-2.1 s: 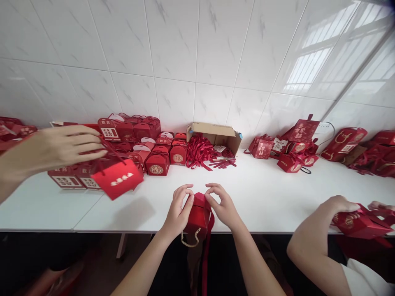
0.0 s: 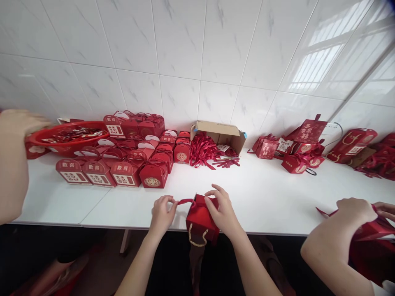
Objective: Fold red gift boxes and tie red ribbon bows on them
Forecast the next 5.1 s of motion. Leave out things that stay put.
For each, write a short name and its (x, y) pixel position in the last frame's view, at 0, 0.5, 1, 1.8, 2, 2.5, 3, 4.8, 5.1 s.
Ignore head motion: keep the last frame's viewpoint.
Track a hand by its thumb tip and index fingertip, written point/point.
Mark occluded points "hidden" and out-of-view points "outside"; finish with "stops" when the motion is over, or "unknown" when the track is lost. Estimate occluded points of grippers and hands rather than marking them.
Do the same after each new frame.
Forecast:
red satin ribbon: (190, 201) (203, 205) (202, 205) (204, 207) (204, 204) (204, 206) (204, 206) (202, 203) (202, 203)
left hand: (175, 201)/(174, 205) (186, 202)/(186, 202) (189, 201)/(187, 204) (189, 201)/(181, 213) (190, 196)/(183, 210) (187, 202)/(185, 208) unknown
right hand: (208, 200)/(205, 199) (216, 213)/(216, 209) (219, 209)/(216, 207) (222, 206)/(221, 217) (224, 199)/(221, 208) (223, 205)/(222, 212) (219, 221)/(215, 224) (239, 206)/(241, 205) (240, 204)/(242, 197)

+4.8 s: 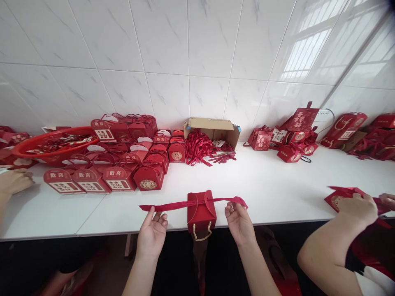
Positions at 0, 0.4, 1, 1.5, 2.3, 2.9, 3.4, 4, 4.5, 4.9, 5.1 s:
red gift box with gold rope handles: (201, 210) (201, 211) (201, 212) (200, 218) (194, 225) (199, 222) (199, 220) (202, 212) (201, 211) stops
red satin ribbon: (199, 201) (199, 202) (201, 201) (200, 205) (195, 207) (199, 200) (198, 186) (201, 200) stops
left hand: (157, 208)/(155, 210) (156, 201)/(153, 209) (154, 186)/(154, 188) (175, 173)/(176, 173) (182, 161)/(187, 169) (199, 165)/(201, 175) (194, 174)/(195, 164) (150, 198)/(137, 179) (194, 206)/(189, 200) stops
right hand: (236, 200)/(237, 199) (236, 198)/(238, 191) (243, 185)/(244, 184) (225, 172)/(223, 173) (217, 165)/(214, 163) (210, 165)/(208, 162) (208, 183)/(197, 184) (245, 194)/(243, 195) (208, 207)/(206, 189) (211, 201)/(209, 188) (204, 210)/(204, 189)

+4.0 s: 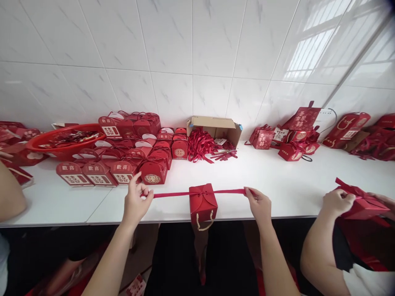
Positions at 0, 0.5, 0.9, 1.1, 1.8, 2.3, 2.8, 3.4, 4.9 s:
red satin ribbon: (202, 192) (203, 193) (202, 195) (203, 194) (203, 196) (203, 195) (210, 190) (205, 192) (209, 181)
left hand: (155, 190)/(143, 172) (196, 198)/(191, 193) (196, 197)/(189, 192) (196, 197)/(190, 191) (198, 196)/(194, 203) (195, 198)/(185, 197) (208, 191)/(209, 188) (198, 193)/(194, 187) (211, 173)/(216, 171)
right hand: (244, 189)/(243, 189) (209, 199)/(207, 183) (212, 193)/(211, 182) (206, 202)/(206, 183) (215, 192)/(218, 204) (218, 190)/(223, 201) (224, 189)/(222, 194) (210, 190)/(208, 193) (207, 192)/(204, 198)

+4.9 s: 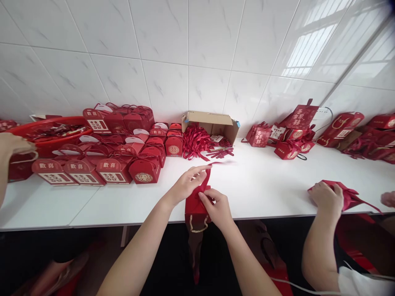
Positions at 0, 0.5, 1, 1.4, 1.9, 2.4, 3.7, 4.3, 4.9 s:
red satin ribbon: (204, 183) (204, 188) (203, 188) (201, 191) (201, 190) (201, 190) (200, 200) (199, 203) (199, 206)
left hand: (206, 175)/(211, 172) (196, 189)/(197, 191) (198, 191)/(201, 192) (197, 195)/(198, 193) (196, 193)/(196, 194) (199, 197)/(200, 193) (195, 197)/(197, 198) (192, 195)/(193, 196) (197, 199)/(195, 205)
right hand: (201, 195)/(199, 201) (205, 191)/(208, 190) (203, 193)/(210, 189) (204, 195)/(199, 192) (201, 197)/(198, 198) (202, 194)/(196, 195) (204, 196)/(198, 190) (207, 202)/(192, 204) (208, 203)/(191, 208)

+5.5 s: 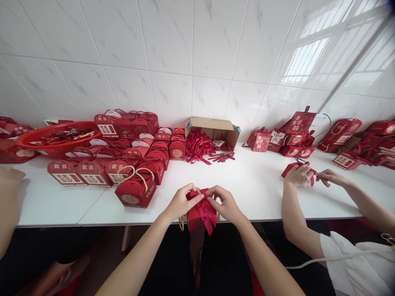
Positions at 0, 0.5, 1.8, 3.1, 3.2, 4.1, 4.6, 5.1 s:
red gift box with gold rope handles: (201, 210) (201, 210) (202, 211) (258, 149) stops
red satin ribbon: (204, 204) (204, 203) (204, 205) (259, 144) stops
red gift box with gold rope handles: (136, 191) (136, 191) (136, 191) (144, 191) (156, 196) (192, 201) stops
left hand: (202, 195)/(199, 197) (203, 196)/(199, 198) (205, 199)/(196, 199) (145, 190)/(138, 184) (154, 197)/(150, 188) (188, 197)/(190, 195) (194, 195)/(196, 190) (191, 185)/(192, 186)
right hand: (209, 197)/(206, 196) (207, 196)/(209, 198) (210, 188)/(209, 192) (219, 174)/(223, 166) (213, 170)/(216, 165) (239, 162)/(231, 168) (206, 190)/(204, 186) (196, 188)/(192, 190)

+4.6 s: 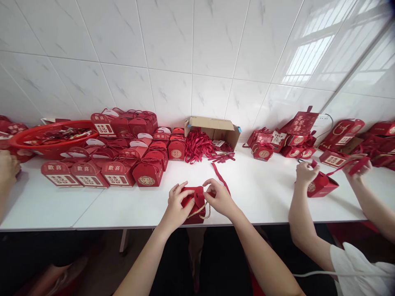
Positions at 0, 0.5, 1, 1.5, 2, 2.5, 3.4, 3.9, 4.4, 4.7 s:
red satin ribbon: (220, 178) (220, 179) (230, 175) (190, 208) (189, 210) (189, 210) (190, 212) (189, 202) (192, 199) (193, 197)
left hand: (193, 199)/(196, 193) (190, 188)/(191, 189) (183, 219)/(191, 225) (176, 194)/(172, 192) (178, 198)/(173, 193) (181, 191)/(180, 193) (180, 192)/(180, 196) (171, 197)/(170, 201) (173, 189)/(176, 194) (177, 192)/(174, 201)
right hand: (206, 194)/(203, 189) (195, 192)/(191, 193) (258, 155)/(251, 160) (191, 191)/(191, 199) (184, 194)/(183, 203) (185, 193)/(182, 201) (186, 193)/(183, 202) (191, 189)/(189, 192) (206, 202)/(205, 201) (212, 197)/(214, 206)

